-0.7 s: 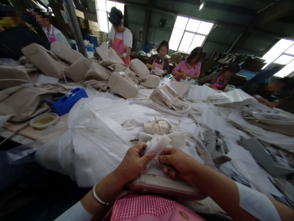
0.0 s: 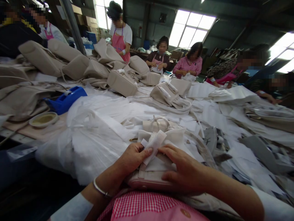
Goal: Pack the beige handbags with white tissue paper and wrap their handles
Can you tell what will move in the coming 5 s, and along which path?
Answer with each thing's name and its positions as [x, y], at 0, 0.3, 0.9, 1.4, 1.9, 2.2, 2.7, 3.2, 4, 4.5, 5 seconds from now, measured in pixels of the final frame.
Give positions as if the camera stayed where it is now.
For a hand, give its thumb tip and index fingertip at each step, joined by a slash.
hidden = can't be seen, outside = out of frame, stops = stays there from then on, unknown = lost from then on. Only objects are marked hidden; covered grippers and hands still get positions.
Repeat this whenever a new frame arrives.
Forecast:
beige handbag: [163, 172] [167, 174] [167, 174] [169, 174] [168, 174] [168, 174] [168, 174] [167, 176] [169, 166] [170, 164] [171, 162]
white tissue handle wrap: [154, 146] [149, 147] [149, 151] [152, 153] [153, 152] [151, 152] [152, 154] [153, 155] [157, 148] [157, 146] [157, 145]
left hand: [153, 150]/[153, 154] [155, 152]/[153, 158] [158, 157]/[155, 162] [158, 160]/[154, 164] [157, 158]/[153, 166] [157, 157]/[152, 165] [158, 159]/[158, 163] [156, 158]/[154, 164] [158, 150]/[156, 150] unknown
right hand: [164, 171]/[156, 153] [156, 154]/[155, 156] [153, 152]/[151, 154] [154, 152]/[154, 152] [155, 153]/[153, 154] [155, 152]/[157, 156] [156, 157]/[155, 157] [157, 164]/[158, 160] [233, 132]/[230, 131] [232, 144]/[230, 144] [228, 158]/[229, 165]

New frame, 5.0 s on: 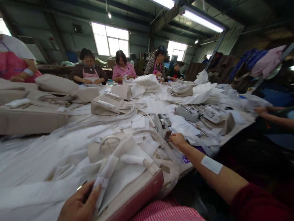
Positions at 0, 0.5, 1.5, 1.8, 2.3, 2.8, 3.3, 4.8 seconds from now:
beige handbag: [129, 179] [118, 206] [112, 214] [107, 215] [113, 208] [118, 208] [129, 187] [119, 156]
white tissue handle wrap: [106, 175] [106, 177] [105, 178] [102, 179] [100, 181] [102, 178] [110, 176] hidden
left hand: [102, 183]/[103, 181] [99, 190]/[103, 189] [96, 194]/[99, 189] [96, 189]/[104, 183] [93, 191]/[103, 188] [104, 189]/[108, 185] [107, 189]/[100, 176] unknown
right hand: [170, 136]/[172, 140] [105, 184]/[113, 191] [101, 191]/[108, 192] [95, 190]/[106, 191] [109, 186]/[106, 193] [114, 185]/[108, 192] [142, 156]/[141, 159] [133, 150]/[134, 152]

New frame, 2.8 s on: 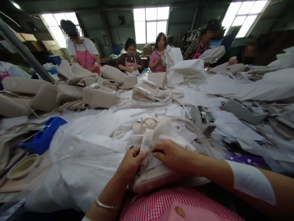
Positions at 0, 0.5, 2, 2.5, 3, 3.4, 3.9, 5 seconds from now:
beige handbag: [161, 168] [167, 159] [157, 134] [155, 155] [156, 158] stops
white tissue handle wrap: [146, 145] [150, 146] hidden [134, 141] [140, 136] hidden hidden hidden
beige strap in a translucent sleeve: [189, 124] [189, 124] [189, 124] [189, 124] [191, 121] [185, 117] [217, 92] [229, 86]
left hand: [149, 152]/[151, 151] [149, 154]/[143, 144] unknown
right hand: [156, 152]/[151, 156] [180, 139]/[178, 142] [168, 133]/[168, 135] [170, 137]/[171, 142] [213, 146]/[213, 148] [200, 132]/[195, 129] [229, 142]/[214, 143] outside

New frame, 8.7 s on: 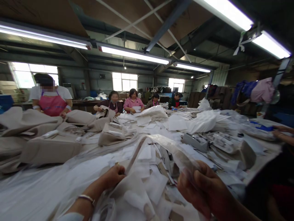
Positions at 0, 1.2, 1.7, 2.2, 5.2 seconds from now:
beige handbag: [131, 203] outside outside outside [123, 213]
beige strap in a translucent sleeve: [163, 141] [185, 157] [186, 141] [155, 164] [142, 151]
left hand: [124, 178]/[124, 179] [127, 177]/[125, 177] [139, 171]/[137, 163] [119, 161]/[118, 163] [121, 179]/[119, 177]

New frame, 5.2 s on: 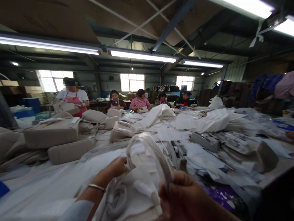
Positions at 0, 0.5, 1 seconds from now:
beige handbag: [133, 196] [128, 191] [128, 191]
beige strap in a translucent sleeve: [149, 144] [139, 154] [125, 154]
left hand: [131, 169]/[130, 167] [149, 190]/[154, 191] [133, 171]/[131, 183]
right hand: [163, 178]/[155, 188] [140, 168]/[137, 171] [145, 165]/[142, 171]

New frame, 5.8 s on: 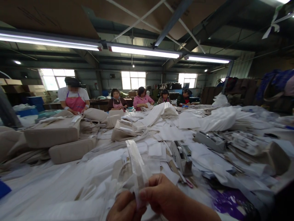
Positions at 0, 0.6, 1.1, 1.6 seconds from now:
beige strap in a translucent sleeve: [137, 166] [133, 168] [134, 173] [139, 174]
right hand: [141, 201]/[144, 205] [141, 199]/[149, 205] [143, 205]/[147, 208] [143, 190]/[151, 198]

